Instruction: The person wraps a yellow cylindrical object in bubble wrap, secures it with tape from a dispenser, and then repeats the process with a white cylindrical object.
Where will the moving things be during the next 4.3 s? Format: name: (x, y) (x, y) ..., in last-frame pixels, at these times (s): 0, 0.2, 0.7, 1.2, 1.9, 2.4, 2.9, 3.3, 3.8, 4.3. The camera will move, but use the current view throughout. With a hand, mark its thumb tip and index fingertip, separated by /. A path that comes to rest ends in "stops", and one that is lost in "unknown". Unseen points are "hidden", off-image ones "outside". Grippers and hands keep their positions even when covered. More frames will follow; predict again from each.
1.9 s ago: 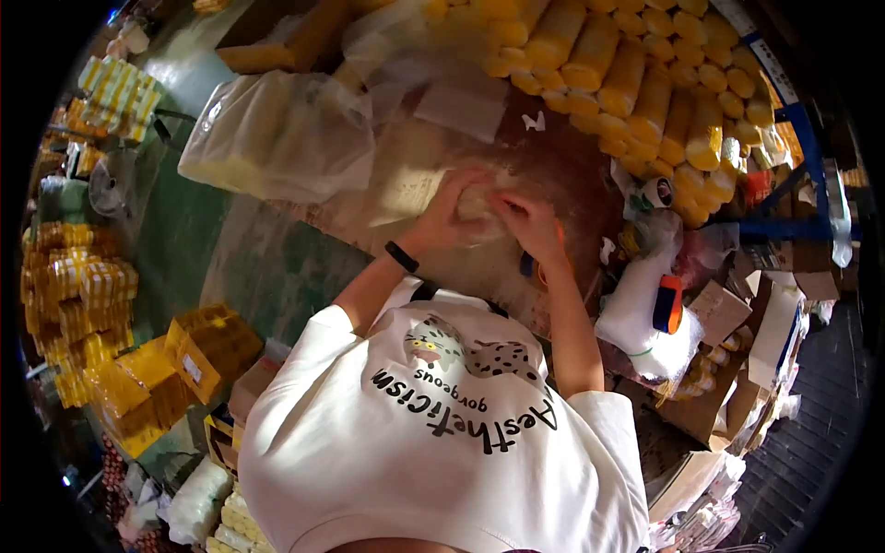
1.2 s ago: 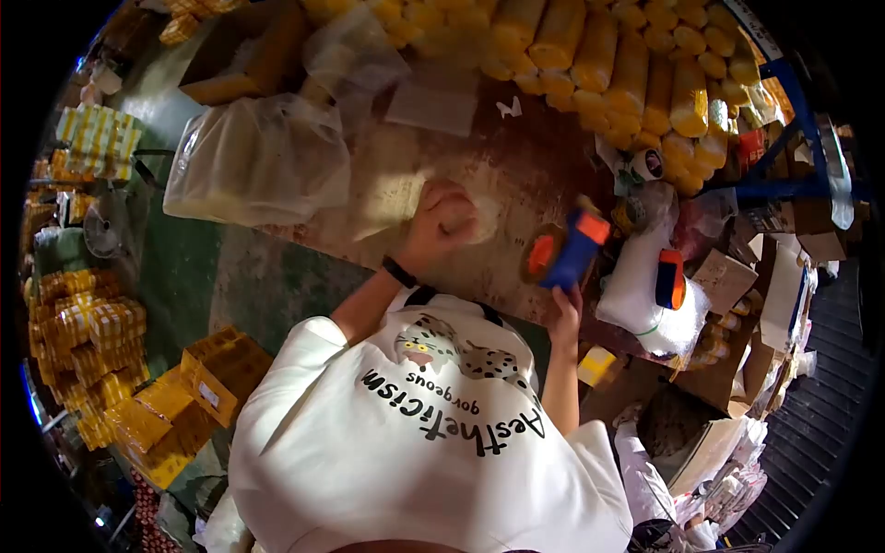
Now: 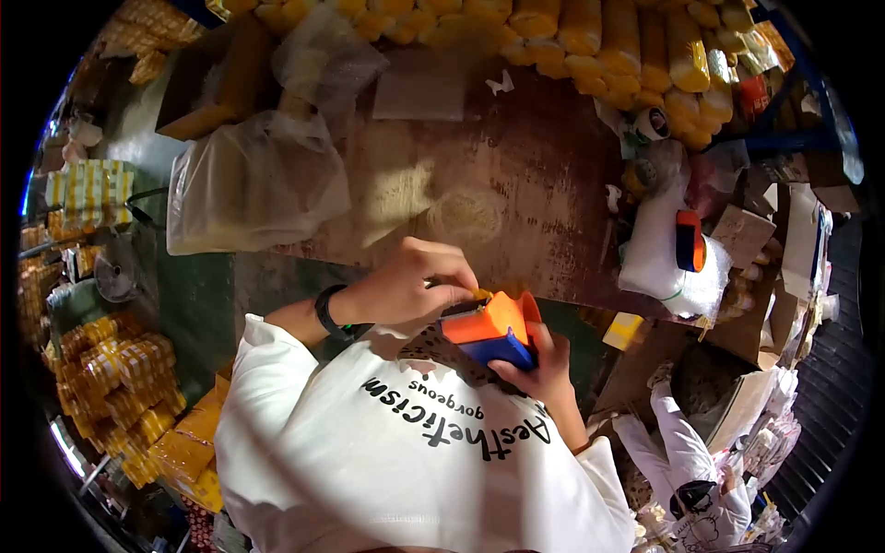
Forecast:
blue and orange tape dispenser: (491, 332) (499, 332) (482, 312) (480, 319) (470, 301) (455, 248) (469, 245) (503, 259) (499, 241) (466, 221)
bubble-wrapped yellow cylinder: (465, 218) (465, 218) (465, 218) (465, 218) (471, 203) (461, 191) (427, 160) (430, 170) (430, 172) (425, 207)
left hand: (458, 285)/(465, 283) (452, 133)/(446, 146) (477, 142)/(465, 154) (442, 190)/(478, 146) (451, 229)/(486, 175) (469, 199)/(479, 142) (431, 119)/(426, 104) (419, 129)/(415, 121) (457, 216)/(488, 198) (426, 237)/(434, 171)
right hand: (490, 362)/(518, 327) (504, 366)/(516, 340) (494, 340)/(492, 330) (491, 343)/(489, 335) (472, 321)/(478, 318) (456, 257)/(470, 263) (473, 253)/(488, 261) (506, 266)/(520, 267) (505, 248)/(520, 249) (474, 227)/(497, 235)

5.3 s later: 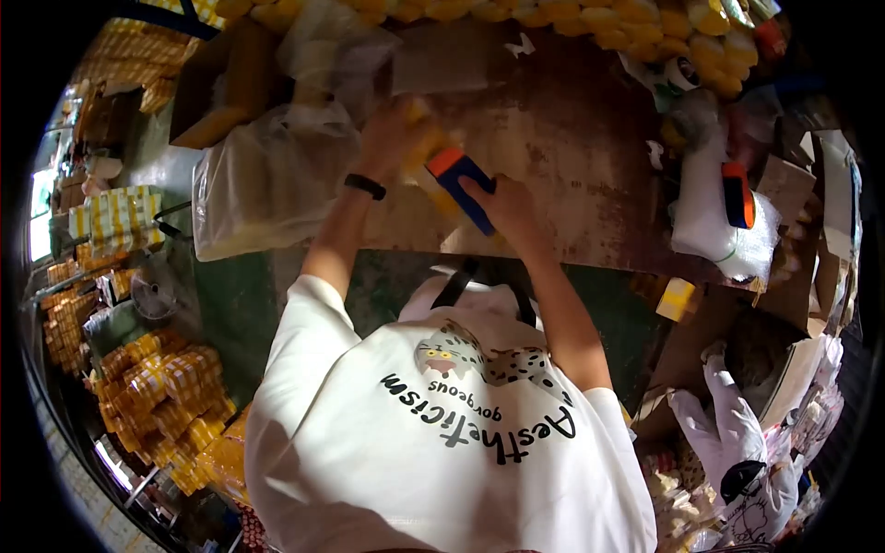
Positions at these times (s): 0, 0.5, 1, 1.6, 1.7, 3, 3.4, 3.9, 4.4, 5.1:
blue and orange tape dispenser: (462, 187) (434, 162) (507, 264) (488, 233) (487, 233) (516, 225) (520, 229) (545, 258) (498, 221) (623, 200)
bubble-wrapped yellow cylinder: (436, 166) (432, 170) (438, 170) (441, 167) (439, 164) (436, 158) (445, 193) (451, 203) (456, 202) (426, 204)
left hand: (437, 127)/(416, 94) (424, 114)/(413, 102) (427, 115)/(417, 103) (432, 107)/(421, 93) (432, 107)/(421, 92) (443, 196)/(482, 169) (451, 232)/(451, 152) (455, 225)/(459, 165) (458, 227)/(468, 167) (412, 214)/(405, 162)
right hand: (460, 182)/(490, 199) (435, 169)/(454, 183) (512, 271)/(521, 274) (492, 202)/(507, 221) (490, 205)/(505, 223) (526, 225)/(536, 231) (537, 240)/(552, 249) (557, 267)/(567, 260) (499, 199)/(511, 195) (621, 210)/(636, 216)

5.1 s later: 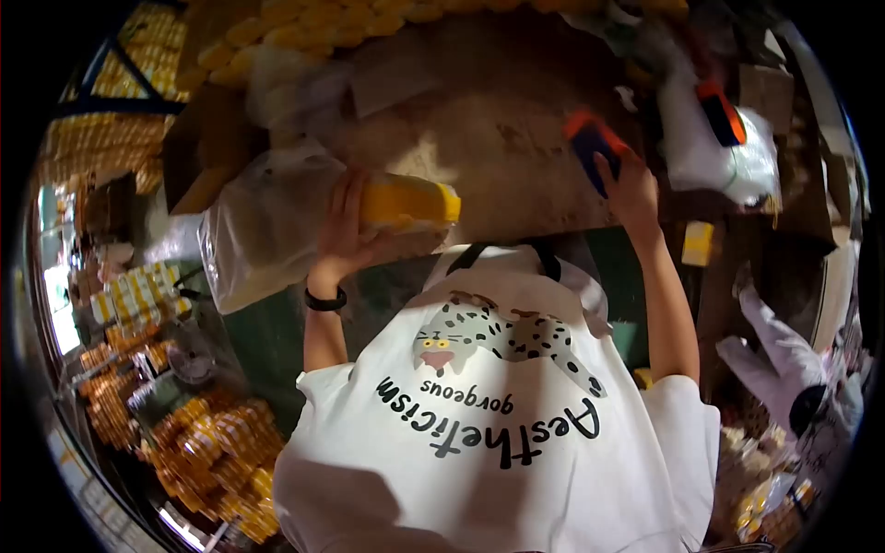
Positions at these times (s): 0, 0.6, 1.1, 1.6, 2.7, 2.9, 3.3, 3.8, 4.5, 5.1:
bubble-wrapped yellow cylinder: (402, 206) (377, 211) (415, 160) outside outside stops
clear bubble wrap bag: (296, 90) (296, 90) (296, 90) (296, 90) (325, 63) (401, 84) (443, 97) (483, 77) (511, 77) (530, 106)
cream-white cylinder: (285, 119) (285, 119) (285, 119) (285, 119) (285, 119) (285, 119) (285, 119) (277, 107) (530, 215) (568, 240)
left hand: (390, 218)/(368, 172) (334, 199)/(334, 189) (353, 229)/(364, 218) (363, 203)/(369, 200) (379, 84)/(371, 86) (443, 109)/(439, 108) (339, 115)/(322, 113) (287, 103)/(260, 103) (503, 188)/(535, 190) (562, 230)/(559, 208)
right hand: (597, 158)/(616, 160) (499, 181)/(504, 137) (417, 141)/(415, 125) outside (450, 105)/(449, 98) (460, 101)/(456, 102) (453, 80)/(479, 95) (431, 93)/(455, 106) (513, 105)/(520, 103) (576, 194)/(569, 185)

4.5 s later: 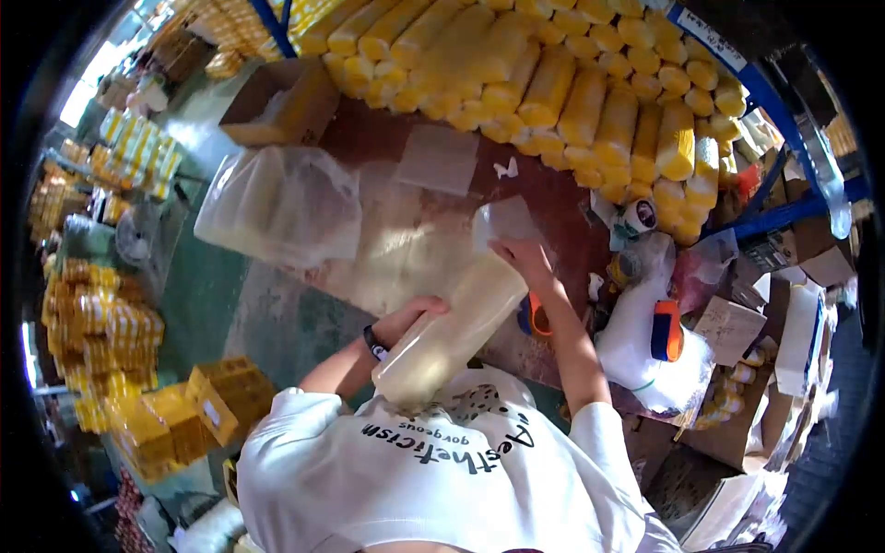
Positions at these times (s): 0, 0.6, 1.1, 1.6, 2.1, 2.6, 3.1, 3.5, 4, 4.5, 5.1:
clear bubble wrap bag: (506, 228) (496, 260) (509, 336) (509, 325) (488, 381) (496, 345) (489, 343) (479, 313) (466, 323) (454, 298) (440, 288)
cream-white cylinder: (449, 329) (467, 362) (483, 408) (507, 395) (489, 376) (495, 337) (492, 336) (478, 311) (465, 320) (454, 292) (444, 286)
left hand: (441, 301)/(463, 315) (463, 350)/(473, 336) (432, 366)/(440, 349) (477, 402)/(480, 403) (451, 380)/(456, 386) (469, 333)/(464, 337) (468, 378)/(460, 374) (457, 333)/(455, 335) (465, 303)/(466, 276) (407, 266)/(403, 268) (404, 317)/(402, 305)
right hand: (493, 249)/(500, 250) (490, 333)/(490, 325) (515, 388)/(502, 346) (540, 353)/(533, 338) (532, 381)/(530, 382) (521, 327)/(525, 314) (511, 290)/(511, 296) (528, 289)/(523, 289) (521, 302)/(518, 287) (510, 280)/(510, 275) (503, 304)/(499, 295)

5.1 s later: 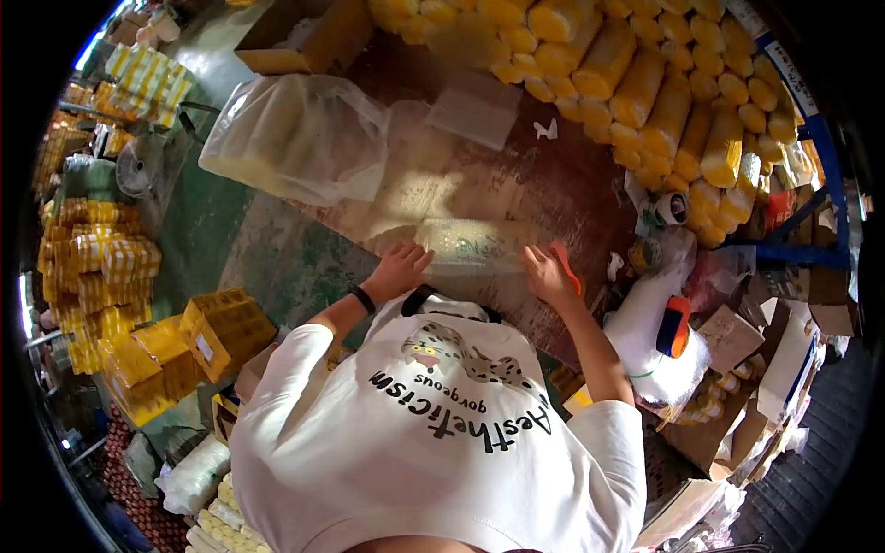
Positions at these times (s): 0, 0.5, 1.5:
clear bubble wrap bag: (467, 247) (465, 230) (468, 228)
cream-white cylinder: (470, 245) (465, 228) (468, 227)
left hand: (425, 272)/(424, 260) (414, 195)/(412, 192) (431, 208)/(429, 195)
right hand: (528, 272)/(526, 263) (529, 230)/(534, 230) (508, 214)/(509, 212)

